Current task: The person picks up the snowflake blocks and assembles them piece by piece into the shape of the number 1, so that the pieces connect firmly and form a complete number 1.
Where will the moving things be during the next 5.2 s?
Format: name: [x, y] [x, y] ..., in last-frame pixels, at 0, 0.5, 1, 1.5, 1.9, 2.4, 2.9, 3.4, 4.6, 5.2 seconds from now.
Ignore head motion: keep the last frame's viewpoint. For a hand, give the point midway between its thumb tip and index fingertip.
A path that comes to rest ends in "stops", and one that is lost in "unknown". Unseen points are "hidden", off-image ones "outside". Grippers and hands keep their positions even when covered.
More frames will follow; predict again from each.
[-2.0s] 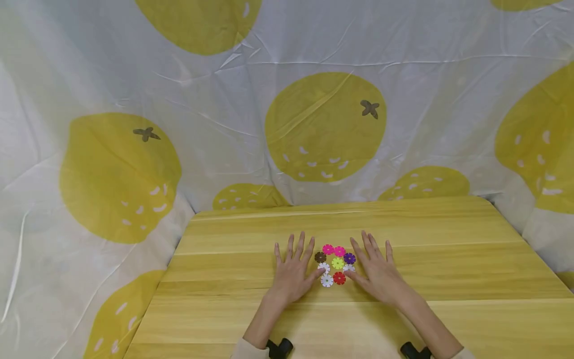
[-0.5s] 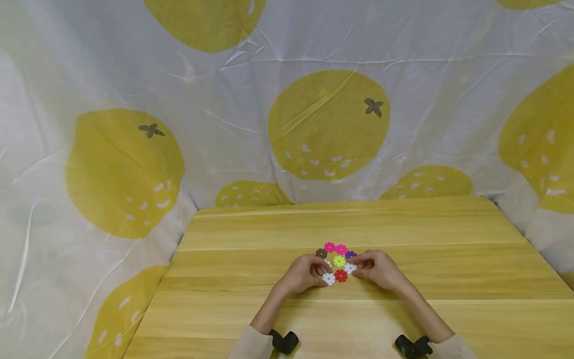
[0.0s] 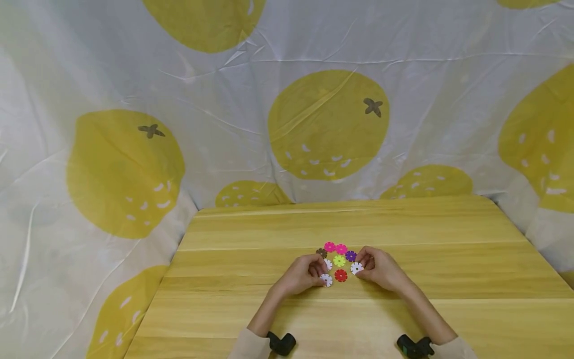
white snowflake block: [326, 280] [325, 267] [330, 265] [333, 262] [331, 261] [331, 260] [330, 260] [330, 260] [312, 263] [313, 264]
white snowflake block: [356, 268] [352, 265] [346, 263] [343, 260] [342, 260] [341, 259] [340, 259] [340, 260] [324, 265] [324, 265]
left hand: [321, 280] [321, 267] [324, 264] [326, 262] [327, 261] [326, 261] [324, 258] [327, 259] [313, 263] [316, 265]
right hand: [350, 271] [348, 264] [344, 262] [340, 260] [338, 261] [338, 260] [337, 260] [338, 261] [337, 277] [338, 282]

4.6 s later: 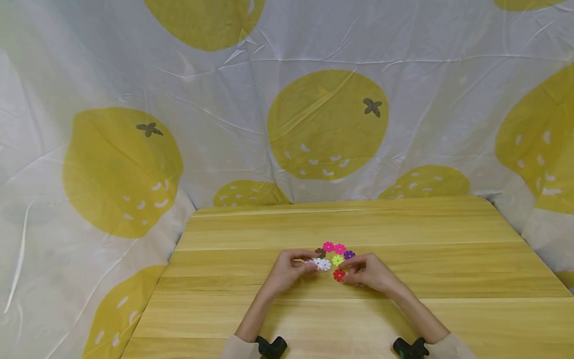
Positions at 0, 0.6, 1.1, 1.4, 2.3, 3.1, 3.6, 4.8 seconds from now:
white snowflake block: [311, 262] [312, 264] [314, 264] [317, 265] [318, 263] [320, 271] stops
left hand: [312, 263] [315, 265] [317, 264] [319, 265] [320, 263] [323, 266] stops
right hand: [336, 276] [337, 281] [335, 271] stops

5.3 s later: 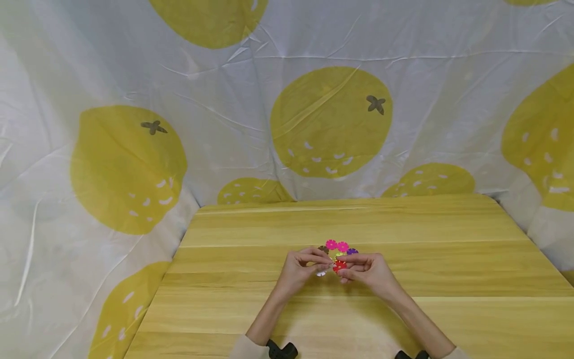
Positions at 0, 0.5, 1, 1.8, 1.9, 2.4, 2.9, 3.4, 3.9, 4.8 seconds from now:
white snowflake block: [322, 271] [316, 263] [312, 262] [310, 263] [310, 263] [309, 262] [311, 262] [310, 261] [311, 262] [307, 260]
white snowflake block: [329, 265] [326, 263] [321, 261] [319, 260] stops
red snowflake block: [339, 266] [337, 263] [332, 262] [328, 260] [328, 261] [327, 260] [329, 261] [329, 262] [330, 262] [327, 259]
purple snowflake block: [352, 251] [352, 251] [352, 251] [352, 251] [353, 254] [354, 257] [353, 262] [345, 262] [342, 262] [338, 260]
right hand: [334, 266] [331, 264] [334, 262] [349, 254] [348, 254] [350, 260] [348, 261] [340, 261] [338, 263] [335, 261]

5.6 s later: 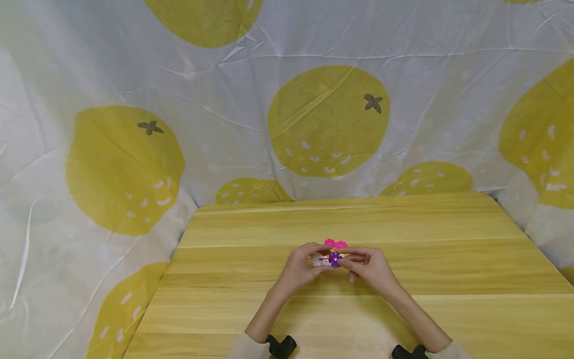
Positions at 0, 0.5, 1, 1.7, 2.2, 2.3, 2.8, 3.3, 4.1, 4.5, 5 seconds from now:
red snowflake block: [325, 259] [311, 257] [309, 259] [309, 260] [310, 262] [310, 262] [312, 262] stops
purple snowflake block: [335, 259] [321, 257] [319, 259] [319, 261] stops
yellow snowflake block: [338, 257] [338, 257] [338, 257] [342, 268] [338, 264] [337, 265] stops
right hand: [333, 257] [338, 255] [336, 259] [336, 271] [330, 265] stops

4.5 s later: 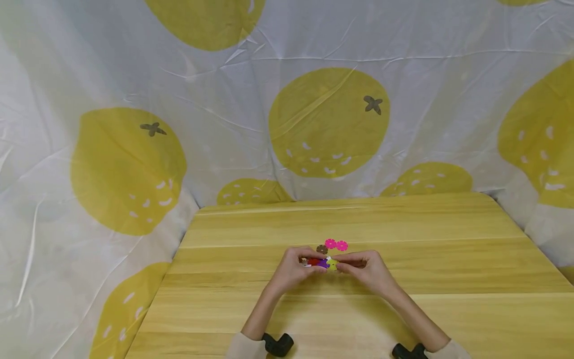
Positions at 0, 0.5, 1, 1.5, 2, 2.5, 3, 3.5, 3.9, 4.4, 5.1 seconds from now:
red snowflake block: [313, 261] [315, 260] [310, 261] [299, 261] [294, 263] [298, 262] [300, 260] stops
purple snowflake block: [323, 263] [323, 262] [319, 259] [307, 259] [303, 262] [306, 261] [309, 260] stops
yellow snowflake block: [333, 263] [333, 264] [330, 261] [319, 259] [313, 262] [317, 262] [319, 262] stops
left hand: [322, 266] [322, 264] [325, 263] [314, 262] [308, 265] [311, 264] [314, 263] stops

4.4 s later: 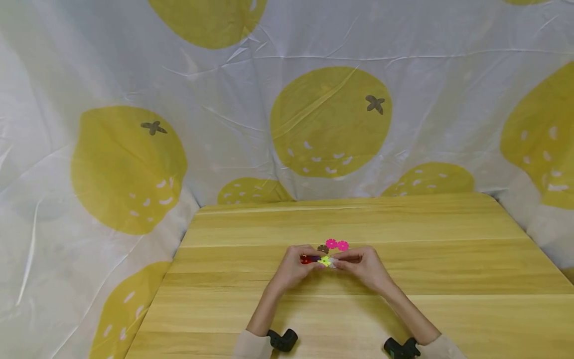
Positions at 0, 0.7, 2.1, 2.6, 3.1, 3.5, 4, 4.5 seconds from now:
purple snowflake block: [315, 258] [314, 258] [304, 253] [306, 256] [303, 256] [307, 252] [310, 257] [308, 257]
yellow snowflake block: [326, 261] [324, 260] [311, 250] [314, 253] [312, 253] [316, 250] [319, 255] [318, 256]
white snowflake block: [334, 261] [333, 260] [321, 249] [323, 252] [322, 252] [326, 248] [329, 254] [328, 258]
pink snowflake block: [343, 245] [343, 245] [343, 245] [343, 245] [346, 250] [348, 257] [339, 253] [337, 257]
left hand: [320, 262] [319, 262] [317, 250] [320, 253] [318, 254] [320, 251] [324, 256] [324, 259]
right hand: [328, 262] [328, 259] [342, 244] [337, 245] [340, 253] [342, 254] [334, 253] [333, 255]

